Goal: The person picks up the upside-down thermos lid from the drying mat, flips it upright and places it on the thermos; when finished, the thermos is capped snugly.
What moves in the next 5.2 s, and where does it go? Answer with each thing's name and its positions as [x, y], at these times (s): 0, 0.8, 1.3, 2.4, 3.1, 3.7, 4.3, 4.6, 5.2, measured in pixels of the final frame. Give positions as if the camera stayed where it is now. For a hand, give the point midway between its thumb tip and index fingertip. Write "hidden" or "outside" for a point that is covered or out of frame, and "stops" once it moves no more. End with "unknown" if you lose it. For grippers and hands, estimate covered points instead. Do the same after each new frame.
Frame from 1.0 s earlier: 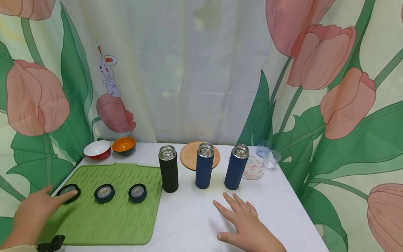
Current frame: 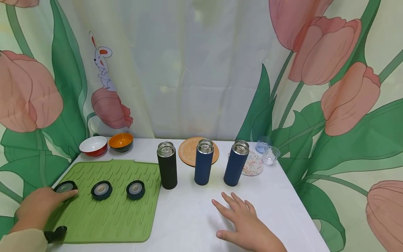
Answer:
black thermos lid with silver top: [65, 189] [90, 179] [171, 185] [194, 201] [194, 202] [195, 204] [191, 193] [194, 193] [196, 194]
left hand: [68, 203] [89, 183] [171, 191] [195, 207] [193, 194] [196, 199] [193, 195] [196, 197] [199, 199]
right hand: [215, 217] [214, 213] [202, 195] [194, 204] [198, 199] [200, 198] [205, 188] [202, 194] [202, 198]

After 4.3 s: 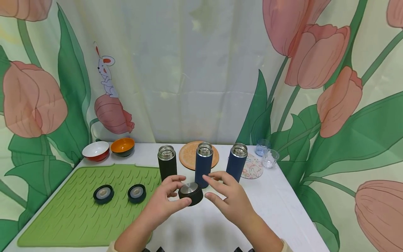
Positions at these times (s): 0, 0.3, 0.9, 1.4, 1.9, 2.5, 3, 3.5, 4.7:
black thermos lid with silver top: [191, 193] [194, 193] [195, 195] [196, 195] [193, 197] [158, 159] [163, 146] [165, 147] [166, 150]
left hand: [193, 196] [196, 198] [199, 199] [199, 198] [199, 201] [164, 161] [165, 147] [167, 149] [169, 151]
right hand: [204, 189] [201, 195] [201, 198] [201, 197] [199, 200] [200, 196] [202, 196] [195, 189] [168, 161]

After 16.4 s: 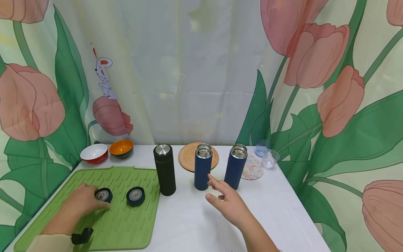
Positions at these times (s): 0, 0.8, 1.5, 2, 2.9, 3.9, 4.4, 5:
navy blue thermos lid: [103, 196] [110, 192] [175, 190] [188, 199] [191, 199] [187, 206] [186, 194] [189, 198]
left hand: [103, 200] [110, 196] [176, 193] [192, 202] [196, 201] [189, 200] [188, 196] [192, 201]
right hand: [208, 184] [208, 184] [197, 187] [192, 202] [191, 202] [192, 205] [196, 193] [193, 203]

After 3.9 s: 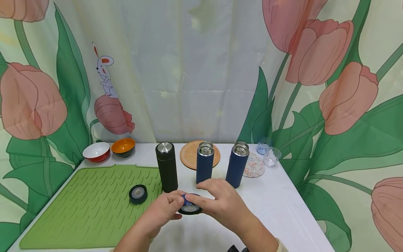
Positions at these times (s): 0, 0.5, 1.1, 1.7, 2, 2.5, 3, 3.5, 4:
navy blue thermos lid: [190, 204] [188, 192] [192, 197] [194, 198] [194, 199] [196, 201] [200, 163] [205, 145] [204, 144]
left hand: [192, 198] [190, 194] [195, 199] [196, 202] [197, 202] [199, 202] [203, 165] [208, 146] [207, 144]
right hand: [194, 203] [198, 191] [195, 201] [197, 203] [198, 204] [200, 203] [211, 171] [208, 161] [205, 156]

